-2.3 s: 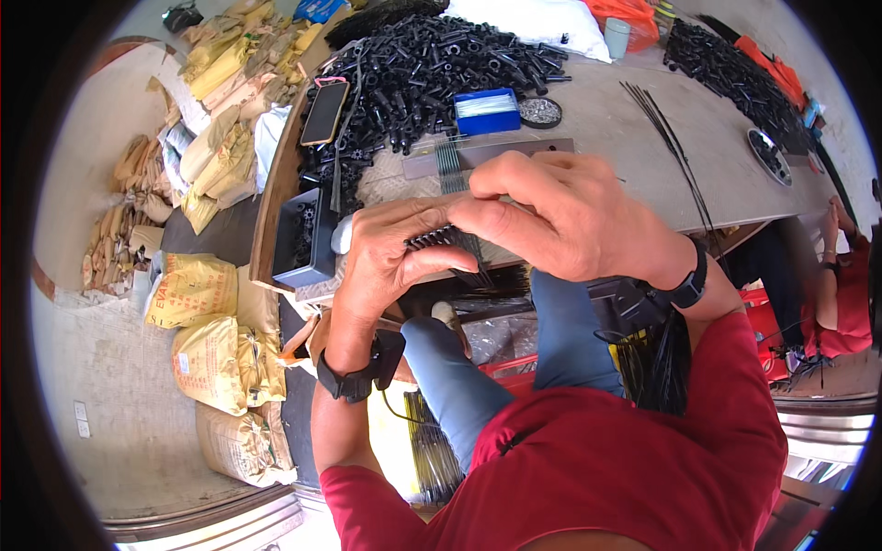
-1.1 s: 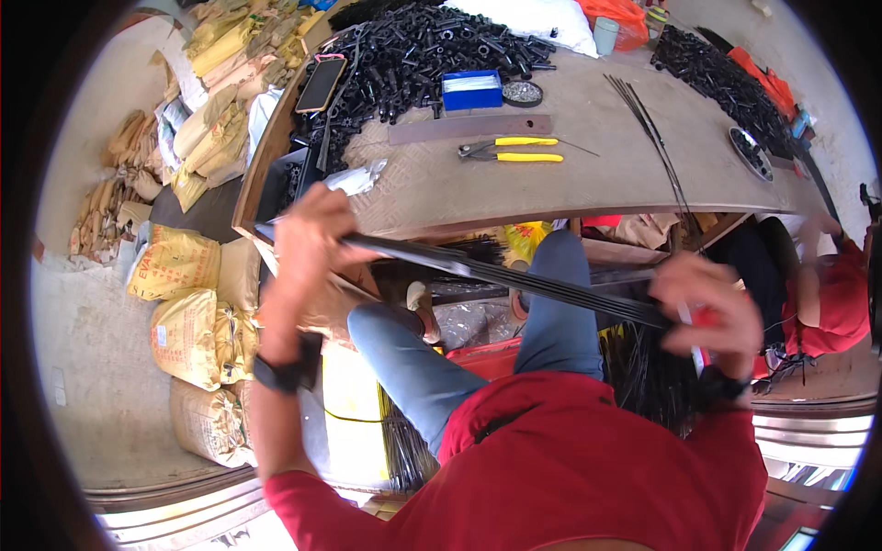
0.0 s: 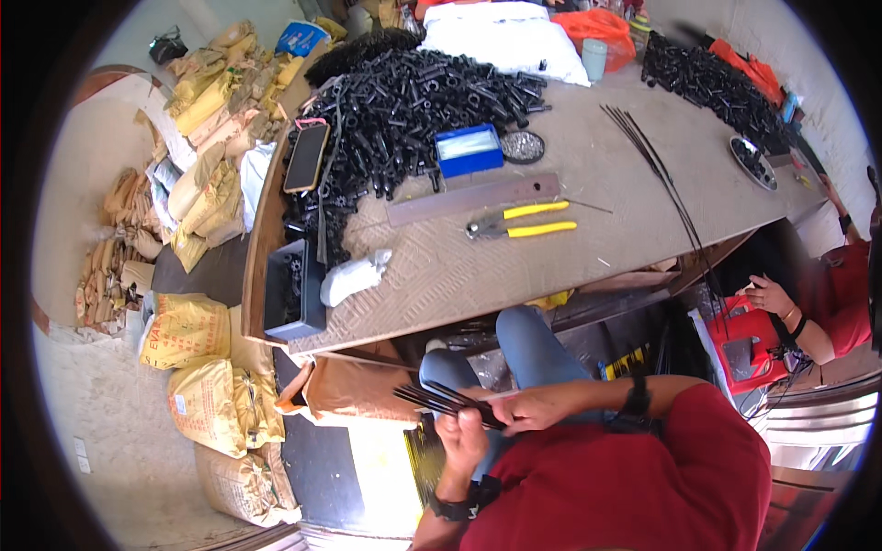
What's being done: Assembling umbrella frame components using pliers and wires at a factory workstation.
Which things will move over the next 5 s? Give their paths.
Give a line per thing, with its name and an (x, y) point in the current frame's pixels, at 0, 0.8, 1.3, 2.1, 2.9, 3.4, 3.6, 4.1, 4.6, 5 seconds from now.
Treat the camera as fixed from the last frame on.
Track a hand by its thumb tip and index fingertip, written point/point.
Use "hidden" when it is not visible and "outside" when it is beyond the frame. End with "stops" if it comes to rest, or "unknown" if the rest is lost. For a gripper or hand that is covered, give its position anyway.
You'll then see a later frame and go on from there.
bundle of black umbrella ribs: (475, 410) (491, 394) (495, 408) (496, 407) (500, 420) (501, 423) (498, 421) (493, 424) stops
short black plastic umbrella hub: hidden hidden (432, 155) (438, 288) (450, 348) (448, 355) (452, 365) (436, 361) (430, 359) (427, 362)
long black plastic umbrella runner: hidden hidden hidden (483, 274) (467, 309) (457, 319) (455, 324) (473, 329) (496, 362) (487, 361)
left hand: (470, 410)/(487, 395) (475, 343)/(485, 339) (477, 341)/(486, 341) (453, 346)/(471, 343) (469, 381)/(453, 360) (473, 388)/(453, 366) (470, 386)/(451, 369) (453, 382)/(442, 366) (448, 382)/(435, 367) (441, 388)/(426, 373)
right hand: (509, 427)/(488, 419) (425, 142)/(420, 133) (429, 149)/(436, 142) (448, 282)/(453, 273) (438, 339)/(436, 330) (431, 355)/(440, 338) (433, 362)/(442, 344) (449, 326)/(438, 333) (470, 348)/(454, 342) (454, 384)/(452, 374)

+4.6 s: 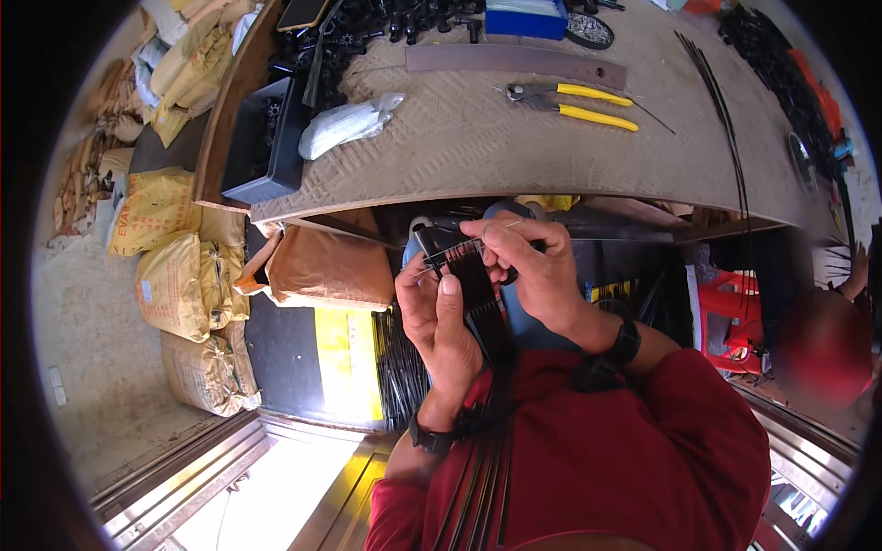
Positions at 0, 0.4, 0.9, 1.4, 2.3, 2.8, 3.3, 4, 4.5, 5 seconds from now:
bundle of black umbrella ribs: (493, 342) (497, 341) (486, 342) (489, 335) (502, 363) (497, 361) stops
short black plastic umbrella hub: (429, 245) (422, 249) (410, 266) (404, 258) (457, 248) hidden hidden hidden hidden hidden
long black plastic umbrella runner: (518, 264) (504, 260) hidden hidden (463, 206) (436, 210) (432, 217) (384, 248) (367, 266) (367, 272)
left hand: (448, 281)/(432, 257) (437, 288)/(420, 264) (411, 287)/(411, 266) (411, 277)/(417, 259) (455, 276)/(454, 253) (458, 270)/(448, 243) (455, 265)/(444, 246) (405, 298)/(414, 260) (392, 316)/(406, 254) (389, 321)/(405, 257)
right hand: (487, 239)/(465, 227) (455, 284)/(452, 270) (442, 288)/(440, 263) (435, 285)/(431, 270) (423, 179)/(421, 188) (421, 238)/(406, 194) (409, 256)/(424, 196) (429, 300)/(444, 233) (426, 314)/(424, 299) (423, 315)/(409, 314)

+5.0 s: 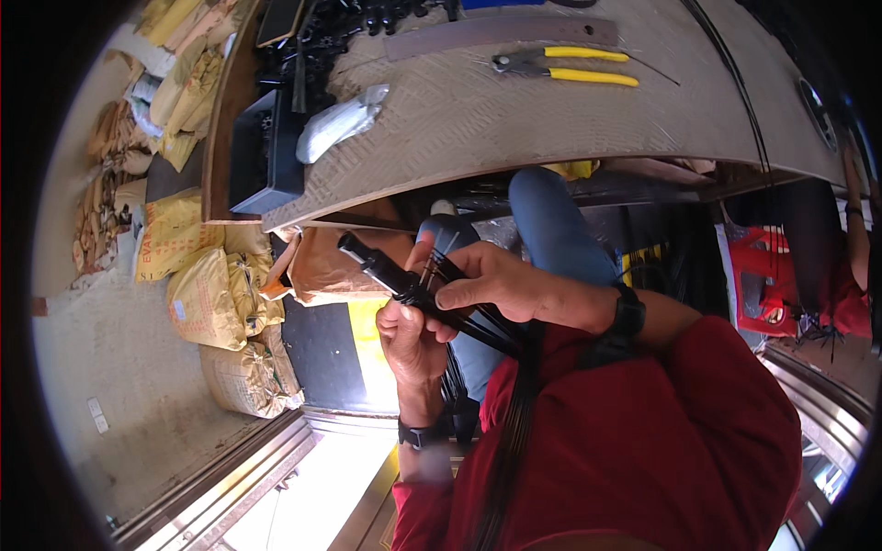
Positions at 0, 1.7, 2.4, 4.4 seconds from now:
bundle of black umbrella ribs: (510, 342) (411, 348) (407, 343) (432, 373)
long black plastic umbrella runner: (378, 266) (330, 333) (333, 333) (375, 386)
left hand: (401, 312)/(416, 246) (356, 362)/(351, 334) (361, 349)/(344, 320) (391, 410)/(402, 354)
right hand: (436, 303)/(424, 303) (391, 339)/(389, 319) (397, 339)/(400, 317) (421, 369)/(402, 324)

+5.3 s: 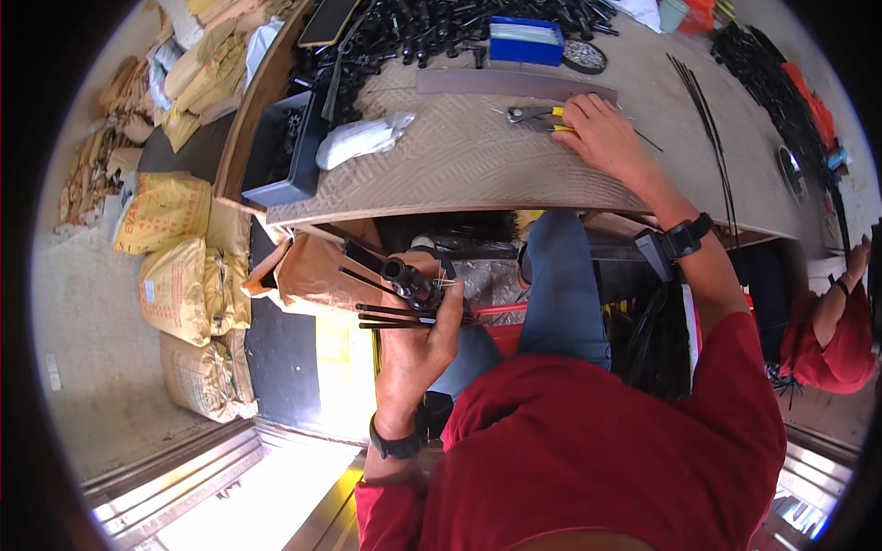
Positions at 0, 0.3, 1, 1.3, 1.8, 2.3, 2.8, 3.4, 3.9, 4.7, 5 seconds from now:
bundle of black umbrella ribs: (413, 306) (398, 330) (415, 341) (419, 344) (419, 388) (398, 383) (406, 377) (379, 369) (387, 371) (371, 383) (362, 383)
yellow-handled pliers: (554, 120) (521, 195) (516, 278) (518, 288) (543, 342) (527, 312) (520, 302) (469, 299) (462, 279) (488, 332) (494, 351)
long black plastic umbrella runner: (411, 282) (410, 312) (429, 327) (432, 328) (437, 367) (412, 362) (422, 355) (363, 356) (357, 367) (362, 377) (367, 371)
left hand: (446, 285)/(436, 272) (446, 307)/(429, 301) (461, 324)/(442, 319) (456, 325)/(438, 317) (495, 393)/(476, 328) (481, 379)/(457, 319) (487, 369)/(454, 310) (423, 336)/(361, 283) (420, 342)/(345, 284) (432, 382)/(404, 321) (429, 390)/(420, 325)
right hand: (558, 136)/(571, 117) (531, 213)/(531, 188) (519, 242)/(517, 241) (524, 254)/(524, 256) (578, 378)/(535, 331) (568, 349)/(521, 305) (548, 304)/(526, 290) (499, 302)/(479, 286) (462, 255)/(432, 233) (519, 338)/(486, 304) (555, 376)/(495, 346)

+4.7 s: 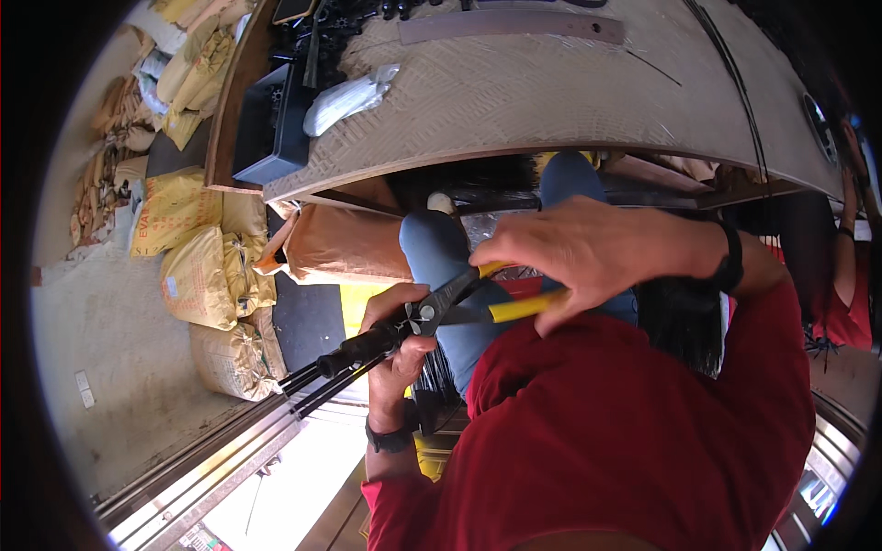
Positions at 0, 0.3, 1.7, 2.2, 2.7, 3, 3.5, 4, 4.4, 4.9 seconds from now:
bundle of black umbrella ribs: (372, 355) (363, 356) (344, 312) (361, 320) (379, 307) (384, 312) (377, 304) (378, 346) (392, 378) (448, 284)
yellow-handled pliers: (487, 293) (497, 314) (452, 258) (451, 272) (457, 160) outside outside (511, 180) (507, 256) (478, 219)
long black plastic umbrella runner: (362, 350) (367, 343) (327, 278) (327, 298) (309, 311) (350, 313) (337, 299) (405, 305) (422, 335) (452, 255)
left hand: (436, 351)/(405, 285) (432, 360)/(422, 288) (314, 315)/(392, 267) (322, 331)/(386, 287) (306, 325)/(342, 263) (334, 334)/(379, 273) (324, 317)/(367, 267) (399, 337)/(453, 270) (420, 363)/(458, 299) (453, 292)/(443, 263)
right hand: (531, 295)/(488, 259) (571, 340)/(503, 306) (482, 288)/(485, 279) (497, 283)/(465, 250) (482, 191)/(492, 166) outside outside (470, 297)/(460, 272) (467, 332)/(459, 312) (451, 274)/(451, 263)

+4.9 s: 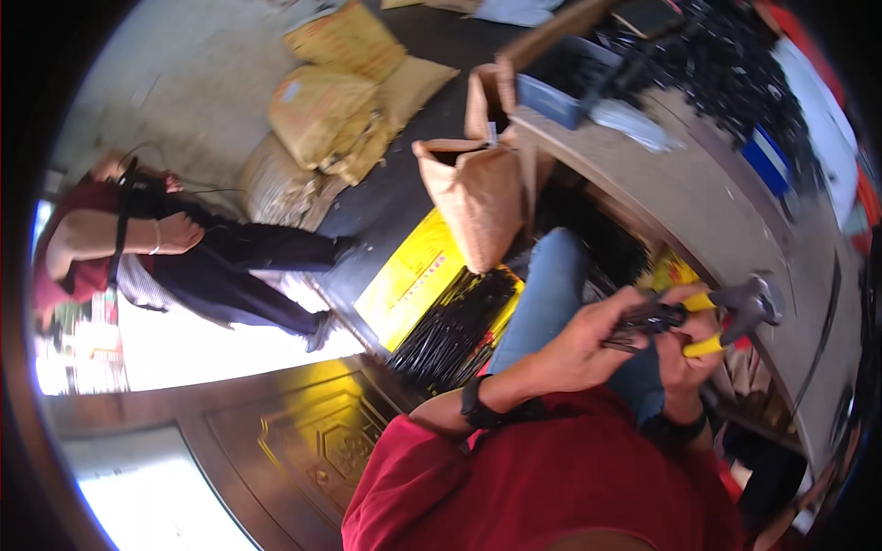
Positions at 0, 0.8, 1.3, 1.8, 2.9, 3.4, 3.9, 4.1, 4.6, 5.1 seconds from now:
bundle of black umbrella ribs: (637, 331) (510, 318) (547, 328) (535, 336) (531, 337) (524, 326) (569, 295) (483, 287) (669, 335) (694, 383)
yellow-handled pliers: (717, 320) (664, 335) (662, 328) (647, 343) (663, 356) (655, 334) (750, 237) stops
long black plastic umbrella runner: (659, 317) (528, 294) (560, 302) (550, 312) (547, 323) (568, 311) (572, 282) (421, 224) hidden hidden
left hand: (639, 340)/(644, 315) (534, 311)/(574, 287) (564, 335)/(588, 294) (570, 350)/(581, 289) (550, 344)/(586, 315) (576, 330)/(594, 309) (559, 324)/(582, 266) (408, 270)/(492, 215) (617, 308)/(623, 327) (694, 421)/(709, 378)
right hand: (650, 328)/(659, 322) (686, 341)/(682, 324) (685, 325)/(684, 307) (669, 372)/(662, 340) (688, 384)/(670, 368) (674, 364)/(667, 340) (706, 293)/(713, 275) (593, 395)/(590, 361) (752, 385)/(743, 376) (720, 374)/(714, 357)

